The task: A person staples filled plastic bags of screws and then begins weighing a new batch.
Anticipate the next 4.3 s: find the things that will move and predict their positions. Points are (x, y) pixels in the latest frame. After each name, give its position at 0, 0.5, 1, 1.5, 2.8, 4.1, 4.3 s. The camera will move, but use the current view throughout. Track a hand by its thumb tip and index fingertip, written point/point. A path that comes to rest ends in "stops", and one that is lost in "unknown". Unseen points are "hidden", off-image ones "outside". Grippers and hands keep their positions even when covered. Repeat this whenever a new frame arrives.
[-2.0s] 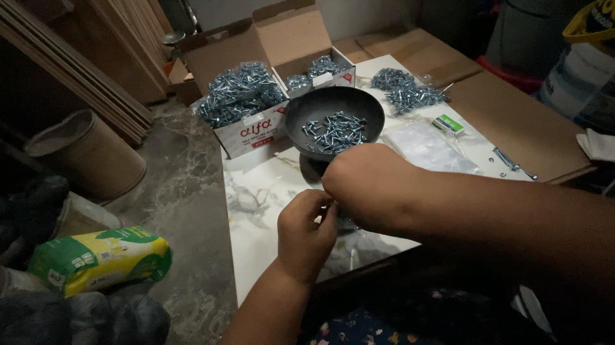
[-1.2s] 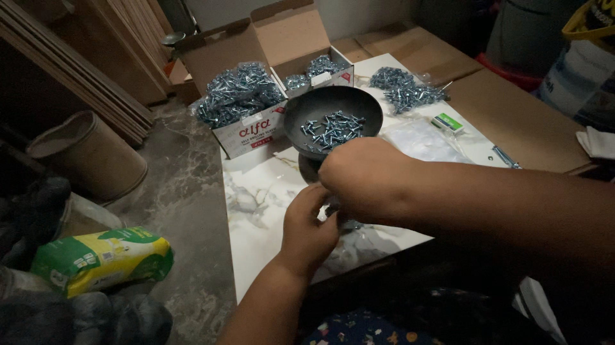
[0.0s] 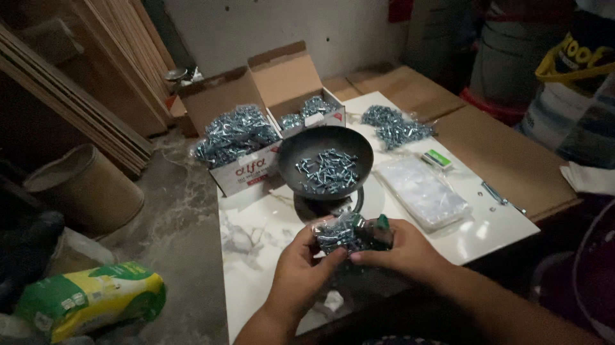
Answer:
clear plastic bag of screws: (338, 241) (296, 105) (296, 111) stops
clear plastic bag of screws: (381, 116) (381, 116) (381, 116) (381, 116) (411, 97) (340, 262) (343, 264)
green and metal stapler: (375, 232) (303, 72) (321, 45) (440, 104) (428, 29) (374, 269) (378, 256)
left hand: (340, 248)/(333, 220) (334, 248)/(330, 228) (338, 253)/(335, 233) (341, 256)/(341, 237) (347, 245)/(337, 213) (353, 269)/(346, 236) (356, 263)/(347, 232)
right hand: (353, 258)/(352, 239) (293, 99)/(313, 86) (319, 68)/(325, 64) (432, 121)/(437, 126) (413, 49)/(415, 56) (371, 275)/(360, 260) (382, 259)/(366, 249)

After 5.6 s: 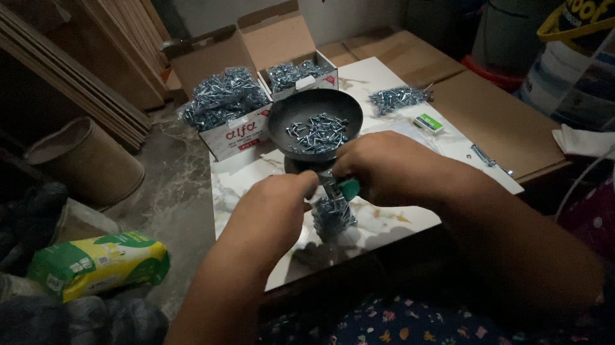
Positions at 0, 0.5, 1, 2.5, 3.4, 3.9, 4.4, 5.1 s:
green and metal stapler: (342, 187) (364, 162) (367, 184) (347, 182) (352, 175) (355, 185) (348, 180) (341, 179)
left hand: (304, 202)/(310, 201) (327, 204)/(301, 160) (314, 176)/(323, 169) (318, 198)/(323, 188) (324, 197)/(326, 189) (320, 200)/(325, 194) (320, 201)/(325, 192) (322, 203)/(322, 201)
right hand: (357, 185)/(348, 184) (346, 185)/(342, 167) (338, 191)/(335, 187) (335, 191)/(329, 175) (336, 195)/(334, 183) (341, 199)/(339, 197) (340, 196)/(337, 189) (347, 199)/(348, 182)

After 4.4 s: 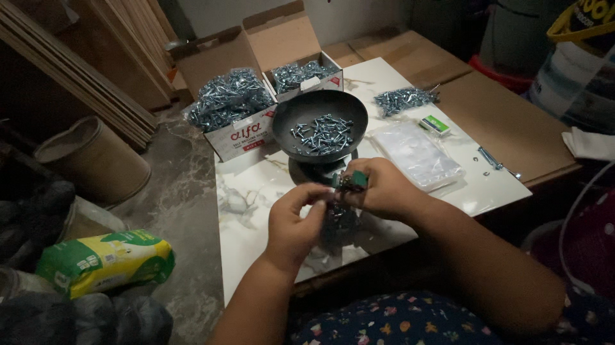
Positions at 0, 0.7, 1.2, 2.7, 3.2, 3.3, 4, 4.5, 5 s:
clear plastic bag of screws: (339, 217) (342, 219) (341, 229) (336, 221) (339, 191) (332, 137) (319, 65) stops
green and metal stapler: (353, 181) (346, 180) hidden (341, 178) (374, 152) (373, 99) (329, 36) (372, 184) (383, 186)
left hand: (324, 201)/(329, 193) (326, 204)/(326, 201) (324, 206)/(321, 207) (339, 218)/(323, 182) (315, 200)/(302, 171) (317, 199)/(303, 173) (328, 211)/(326, 196) (328, 212)/(328, 197) (321, 210)/(320, 198)
right hand: (344, 197)/(341, 190) (351, 200)/(352, 183) (331, 206)/(341, 199) (338, 195)/(351, 175) (344, 181)/(351, 163) (341, 124)/(351, 117) (329, 49)/(336, 51) (373, 195)/(384, 191) (427, 77)/(433, 80)

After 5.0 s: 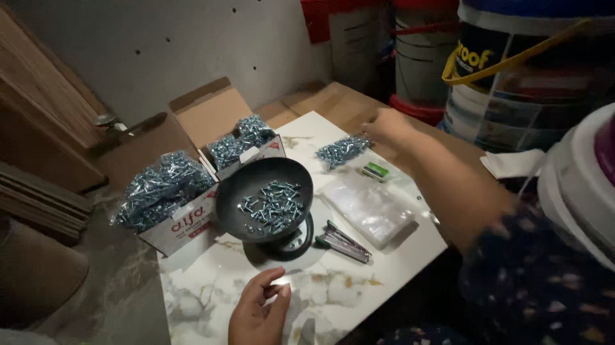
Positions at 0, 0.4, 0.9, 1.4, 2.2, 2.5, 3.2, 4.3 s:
clear plastic bag of screws: (344, 150) (340, 151) (334, 153) (336, 143) (300, 280) (303, 277) (299, 277) (293, 286)
small bunch of loose screws: hidden hidden hidden hidden (375, 144) (375, 144) (364, 142) (294, 160)
left hand: (285, 288)/(282, 274) (289, 285)/(288, 272) (317, 176)/(315, 164) (308, 139)/(311, 111) (275, 259)/(279, 250) (267, 271)/(286, 249) (269, 271)/(295, 254) (254, 274)/(284, 240)
right hand: (357, 132)/(363, 133) (355, 137)/(367, 141) (346, 132)/(345, 130) (330, 125)/(333, 122) (288, 267)/(285, 263) (305, 229)/(290, 213) (369, 148)/(353, 142) (303, 165)/(296, 161)

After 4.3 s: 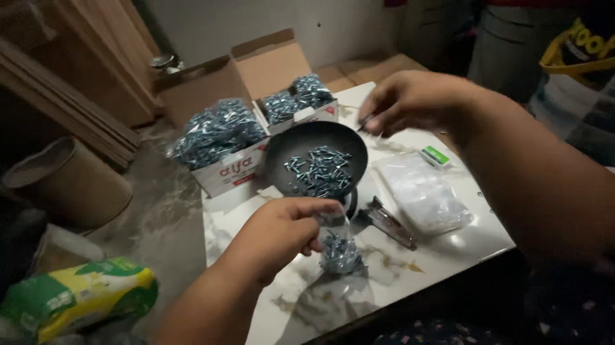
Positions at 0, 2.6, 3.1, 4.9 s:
clear plastic bag of screws: (339, 253) (323, 265) (335, 258) hidden
left hand: (306, 233)/(338, 207) (288, 267)/(298, 246) (294, 263)/(316, 233) unknown
right hand: (371, 133)/(362, 128) (444, 132)/(450, 131) (455, 131)/(452, 129) (365, 127)/(358, 125)

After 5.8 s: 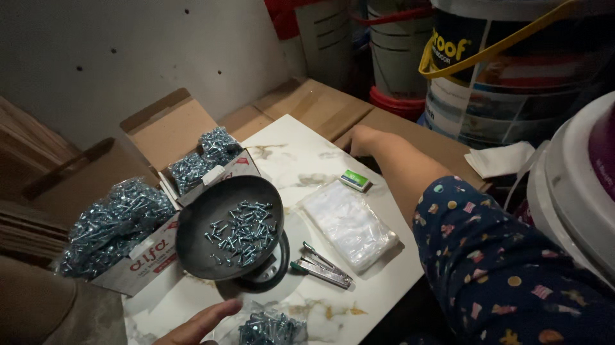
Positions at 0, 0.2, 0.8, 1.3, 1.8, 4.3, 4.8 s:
clear plastic bag of screws: hidden hidden hidden (268, 330) outside hidden hidden
closed white alfa box: hidden hidden hidden hidden hidden (344, 49) (340, 108)
right hand: (353, 160)/(356, 152) (349, 157)/(344, 155) (360, 149)/(354, 148) (366, 152)/(366, 147) (234, 254)/(222, 251) (360, 47)/(361, 54) (361, 105)/(358, 109)

